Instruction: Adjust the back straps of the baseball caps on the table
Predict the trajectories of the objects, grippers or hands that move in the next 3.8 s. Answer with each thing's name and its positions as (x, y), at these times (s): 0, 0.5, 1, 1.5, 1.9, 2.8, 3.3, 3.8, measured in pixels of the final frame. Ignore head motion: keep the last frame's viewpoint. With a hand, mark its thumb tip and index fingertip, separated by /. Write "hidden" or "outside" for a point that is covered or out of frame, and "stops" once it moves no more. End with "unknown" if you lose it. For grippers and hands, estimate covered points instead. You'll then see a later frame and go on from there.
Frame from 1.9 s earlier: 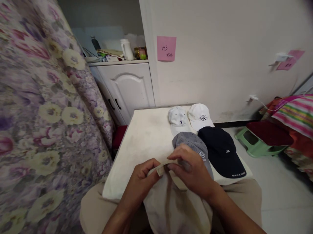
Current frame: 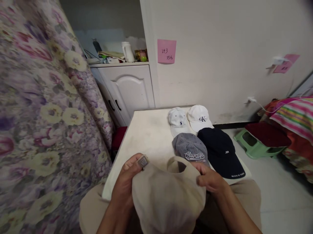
beige baseball cap: (168, 197) (159, 186) (150, 181) (147, 179) (138, 178) (144, 119) (145, 121) (145, 123)
left hand: (147, 162)/(144, 164) (137, 160)/(137, 157) (132, 160)/(135, 155) (129, 171)/(135, 168) (137, 208)/(139, 190) (143, 128)/(142, 124) (141, 133)/(141, 131) (136, 133)/(137, 133)
right hand: (198, 182)/(183, 174) (178, 157)/(173, 152) (174, 159)/(169, 160) (170, 148)/(166, 148) (165, 144)/(161, 143) (150, 170)/(152, 174) (153, 172)/(152, 174) (154, 174)/(153, 174)

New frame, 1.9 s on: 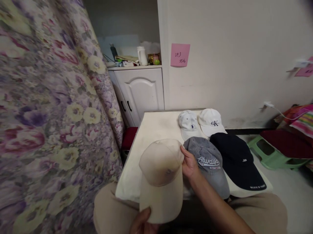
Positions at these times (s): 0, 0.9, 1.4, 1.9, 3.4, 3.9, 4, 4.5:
beige baseball cap: (162, 178) (157, 120) (157, 122) (157, 124) (162, 124) stops
gray "Always" baseball cap: (207, 164) (207, 164) (207, 164) (207, 164) (208, 164) (202, 163) (204, 159) (212, 174)
left hand: (152, 208)/(153, 190) (155, 129)/(153, 124) (152, 133)/(152, 131) (148, 133)/(148, 133) (186, 148)/(185, 149) (181, 142)/(180, 135) (184, 142)/(182, 132) (202, 163)/(199, 153)
right hand: (179, 146)/(175, 145) (163, 171)/(165, 176) (165, 174)/(165, 175) (166, 175)/(165, 175) (219, 193)/(215, 195) (212, 203)/(208, 201) (212, 196)/(209, 191) (213, 168)/(211, 161)

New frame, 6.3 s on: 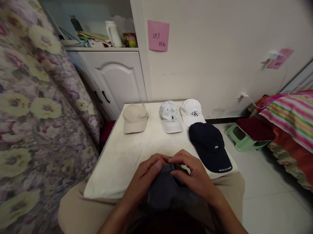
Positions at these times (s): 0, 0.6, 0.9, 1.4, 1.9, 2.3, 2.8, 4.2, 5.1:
left hand: (163, 162)/(166, 172) (167, 168)/(166, 169) (167, 168)/(165, 172) (167, 169)/(163, 171) (170, 170)/(166, 170) (169, 168)/(165, 169) (170, 171)/(164, 171) (167, 169)/(165, 169) (157, 158)/(155, 157)
right hand: (172, 173)/(168, 164) (170, 174)/(167, 165) (170, 174)/(169, 167) (171, 173)/(169, 168) (170, 176)/(168, 167) (174, 170)/(168, 165) (171, 175)/(172, 171) (170, 168)/(171, 169) (187, 183)/(182, 175)

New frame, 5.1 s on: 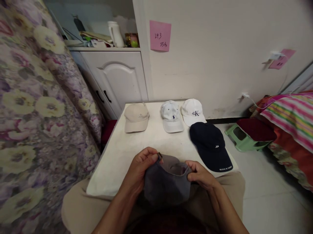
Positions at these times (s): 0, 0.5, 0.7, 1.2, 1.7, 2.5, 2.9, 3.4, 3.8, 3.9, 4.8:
gray "Always" baseball cap: (167, 183) (169, 177) (168, 177) (171, 177) (167, 169) (165, 168) (169, 169) (171, 167) (167, 162) (167, 158) (132, 121)
left hand: (159, 156)/(156, 155) (153, 173)/(156, 166) (145, 171)/(149, 166) (144, 150)/(148, 147) (142, 154)/(151, 155) (148, 149)/(150, 147) (153, 151)/(155, 148) (152, 160)/(155, 154) (150, 157)/(153, 154) (152, 167)/(156, 162) (115, 127)/(116, 116)
right hand: (188, 181)/(183, 173) (189, 157)/(184, 154) (191, 157)/(181, 150) (193, 155)/(186, 156) (187, 145)/(179, 152) (184, 145)/(175, 148) (182, 153)/(176, 152) (187, 143)/(177, 143) (181, 159)/(176, 150) (181, 155)/(178, 147) (164, 165)/(161, 162)

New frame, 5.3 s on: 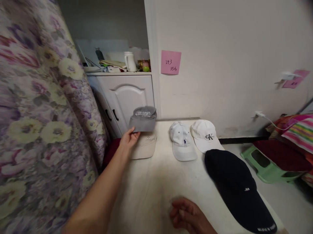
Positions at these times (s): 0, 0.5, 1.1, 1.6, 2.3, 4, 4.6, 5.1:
gray "Always" baseball cap: (143, 120) (142, 135) (142, 140) (142, 142) (145, 141) stops
dark navy baseball cap: (237, 187) (237, 187) (237, 187) (237, 187) (237, 187) (217, 182) (199, 191) outside
left hand: (135, 128)/(134, 124) (133, 146)/(133, 140) (133, 152)/(134, 151) (135, 155)/(135, 158) (134, 156)/(135, 160) (198, 166)/(200, 167) (178, 184)/(172, 178) (180, 220)/(175, 213)
right hand: (181, 213)/(175, 206) (181, 213)/(175, 207) (181, 212)/(175, 207) (181, 213)/(175, 207) (183, 214)/(177, 207) (197, 222)/(195, 226) (207, 223)/(203, 227) (233, 209)/(218, 198)

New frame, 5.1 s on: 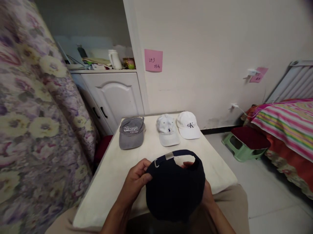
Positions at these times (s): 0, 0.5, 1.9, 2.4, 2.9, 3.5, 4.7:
dark navy baseball cap: (175, 187) (167, 194) (163, 199) (160, 199) (162, 199) (160, 201) (157, 182)
left hand: (152, 173)/(151, 174) (159, 181)/(156, 182) (161, 183)/(161, 184) (164, 179)/(164, 185) (165, 177)/(163, 181) (161, 182)/(161, 182) (139, 155)/(141, 157)

